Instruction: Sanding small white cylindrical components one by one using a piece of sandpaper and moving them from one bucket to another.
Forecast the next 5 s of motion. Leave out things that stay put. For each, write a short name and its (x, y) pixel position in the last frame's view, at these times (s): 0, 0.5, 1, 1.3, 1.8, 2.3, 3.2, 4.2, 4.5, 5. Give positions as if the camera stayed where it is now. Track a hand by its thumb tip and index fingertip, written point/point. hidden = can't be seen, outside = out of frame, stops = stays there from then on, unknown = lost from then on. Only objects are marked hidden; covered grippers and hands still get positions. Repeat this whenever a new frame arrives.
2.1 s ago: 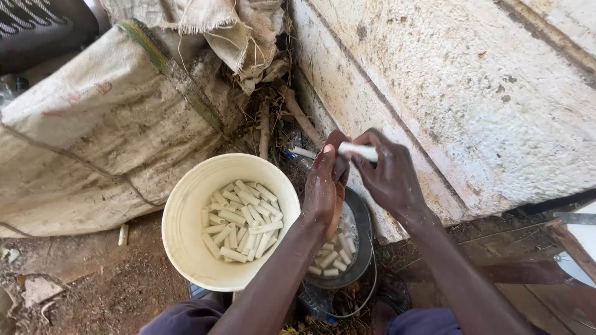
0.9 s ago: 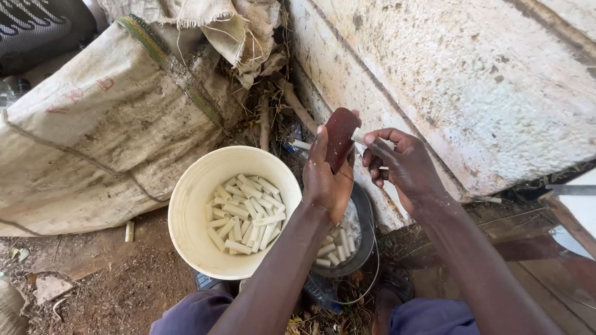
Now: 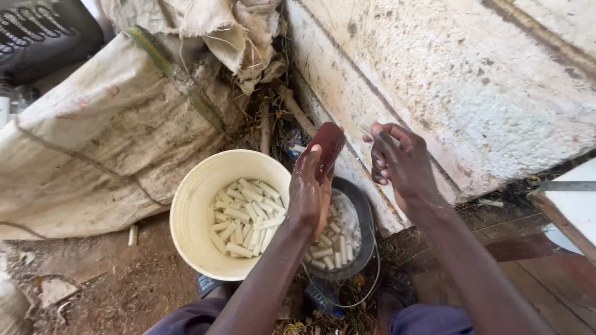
dark red sandpaper: (326, 147) (337, 141) (340, 143) (320, 140) (323, 142) (325, 141) (325, 153) (328, 144) (328, 142) (318, 145)
small white ribbed cylinder: (379, 137) (366, 152) (375, 137) (359, 140) (353, 145) (353, 142) (346, 145) (368, 136) (360, 135) (337, 158)
left hand: (312, 159)/(318, 153) (326, 160)/(332, 145) (323, 148)/(349, 136) (303, 148)/(311, 143) (309, 148)/(315, 145) (316, 152)/(320, 149) (317, 146)/(329, 136) (310, 150)/(317, 145) (313, 153)/(321, 145) (316, 153)/(330, 148)
right hand: (378, 125)/(366, 136) (359, 157)/(356, 148) (366, 138)/(368, 128) (351, 143)/(350, 132) (340, 149)/(342, 141) (344, 141)/(345, 135) (334, 145)/(337, 143) (374, 130)/(364, 130) (352, 128)/(355, 127) (328, 155)/(328, 152)

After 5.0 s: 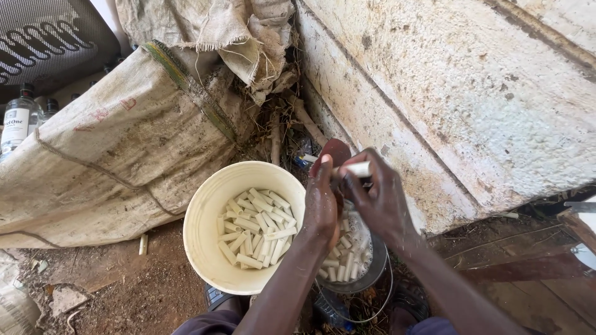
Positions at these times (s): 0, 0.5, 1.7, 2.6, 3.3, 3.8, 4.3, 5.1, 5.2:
dark red sandpaper: (334, 157) (338, 156) (336, 154) (339, 151) (342, 155) (339, 152) (341, 154) (350, 163) (359, 159)
small white ribbed cylinder: (354, 170) (364, 160) (349, 173) (366, 162) (346, 180) (363, 162) (351, 179) (365, 168) (366, 167)
left hand: (332, 166)/(346, 160) (350, 157)/(354, 161) (320, 159)/(342, 154) (327, 167)/(337, 156) (325, 157)/(355, 161) (324, 165)/(340, 153) (341, 164)/(350, 153) (343, 173)/(366, 168) (342, 178)/(349, 164)
right hand: (345, 167)/(344, 165) (352, 161)/(353, 158) (351, 177)/(349, 169) (379, 153)/(356, 166) (339, 188)/(339, 182) (375, 160)/(358, 162) (352, 167)/(350, 162) (371, 142)/(368, 146) (378, 140)/(377, 142)

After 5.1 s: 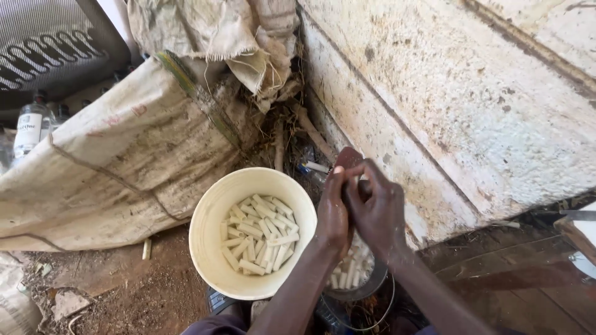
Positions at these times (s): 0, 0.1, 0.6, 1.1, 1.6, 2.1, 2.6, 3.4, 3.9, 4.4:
dark red sandpaper: (346, 161) (355, 158) (352, 158) (355, 167) (346, 161) (343, 162) (352, 158) (347, 164) (351, 165) (334, 161)
small white ribbed cylinder: (361, 166) (363, 164) (371, 158) (364, 161) (363, 159) (361, 156) (365, 161) (355, 161) (360, 161) (350, 155)
left hand: (339, 170)/(362, 166) (339, 175)/(346, 162) (333, 171)/(344, 152) (343, 170)/(347, 162) (344, 153)/(355, 141) (327, 171)/(338, 159) (343, 173)/(342, 158) (361, 177)/(357, 167) (357, 172)/(348, 144) (348, 157)/(342, 137)
right hand: (367, 140)/(364, 144) (374, 138)/(373, 141) (384, 141)/(374, 139) (374, 138)/(374, 144) (361, 139)/(358, 144) (368, 143)/(373, 147) (369, 137)/(366, 145) (361, 144)/(359, 146) (366, 144)/(365, 145) (348, 154)/(350, 153)

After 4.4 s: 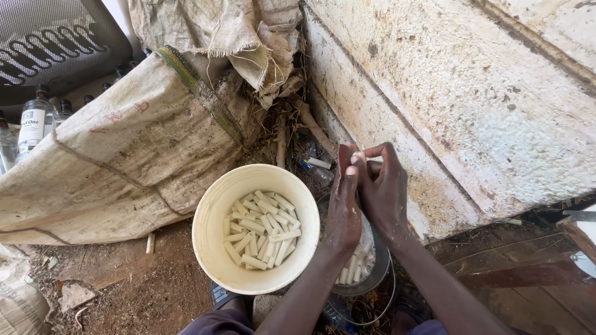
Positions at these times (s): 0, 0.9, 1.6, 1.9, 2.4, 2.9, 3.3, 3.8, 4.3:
dark red sandpaper: (343, 165) (344, 156) (350, 162) (349, 162) (361, 170) (360, 173) (351, 170) (344, 164) (349, 170)
small white ribbed cylinder: (359, 158) hidden (369, 164) (366, 165) (372, 163) (372, 161) (369, 172) (358, 172) (365, 178)
left hand: (357, 162)/(351, 141) (349, 160)/(355, 147) (333, 174)/(344, 163) (339, 172)/(344, 159) (349, 188)/(364, 173) (355, 175)/(366, 168) (341, 178)/(343, 169) (346, 176)/(355, 164) (334, 176)/(344, 170)
right hand: (357, 157)/(359, 156) (350, 172)/(350, 174) (379, 153)/(369, 146) (386, 158)/(376, 148) (381, 146)/(380, 148) (381, 144)/(381, 147) (372, 157)/(380, 153) (359, 172)/(358, 151) (369, 159)/(365, 155)

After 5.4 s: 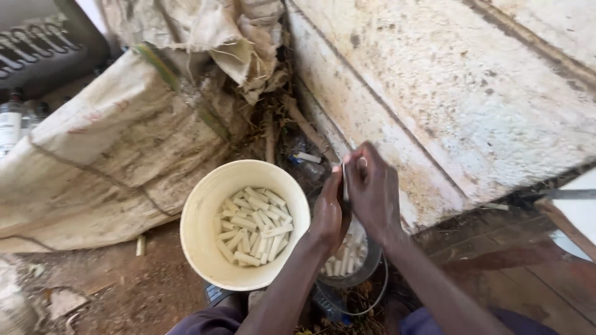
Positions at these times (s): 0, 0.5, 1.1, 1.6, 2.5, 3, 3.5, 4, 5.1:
dark red sandpaper: (342, 181) (348, 167) (339, 167) (351, 174) (354, 191) (363, 196) (362, 191) (360, 184) (360, 183)
small white ribbed cylinder: (345, 177) (360, 178) (381, 179) (359, 167) (369, 170) (375, 170) (369, 167) (374, 156) (365, 164)
left hand: (347, 161)/(362, 152) (347, 163)/(371, 162) (319, 164)/(336, 159) (348, 157)/(349, 168) (356, 202)/(374, 184) (358, 215)/(383, 193) (363, 209)/(378, 192) (348, 202)/(371, 173) (359, 201)/(369, 160)
right hand: (368, 140)/(368, 147) (359, 159)/(358, 164) (384, 156)/(370, 160) (361, 147)/(359, 149) (371, 151)/(366, 154) (377, 155)/(375, 157) (372, 149)/(369, 151) (378, 139)/(377, 142) (372, 150)/(366, 152)

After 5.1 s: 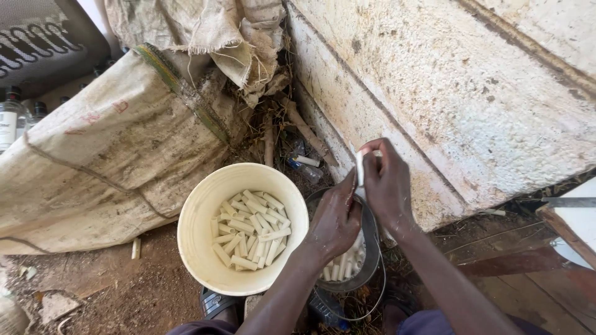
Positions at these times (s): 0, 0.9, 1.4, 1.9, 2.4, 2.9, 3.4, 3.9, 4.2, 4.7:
dark red sandpaper: (355, 187) (361, 180) (339, 167) (333, 160) (344, 154) (330, 154) (327, 154) (327, 159) (326, 157) (333, 162)
small white ribbed cylinder: (360, 168) (379, 151) (373, 156) (365, 155) (356, 153) (339, 174) (354, 171) (360, 161) (357, 157) (360, 155)
left hand: (354, 205)/(365, 164) (353, 203)/(376, 166) (350, 175)/(346, 148) (343, 177)/(341, 141) (349, 147)/(346, 131) (315, 152)/(360, 160) (309, 162)/(328, 156) (320, 158)/(319, 160) (324, 163)/(327, 153) (324, 161)/(327, 163)
right hand: (368, 154)/(361, 156) (388, 134)/(378, 135) (382, 141)/(370, 141) (367, 148)/(362, 129) (358, 147)/(360, 145) (343, 177)/(338, 175) (358, 164)/(343, 154) (344, 163)/(351, 143) (339, 161)/(347, 146) (350, 149)/(361, 132)

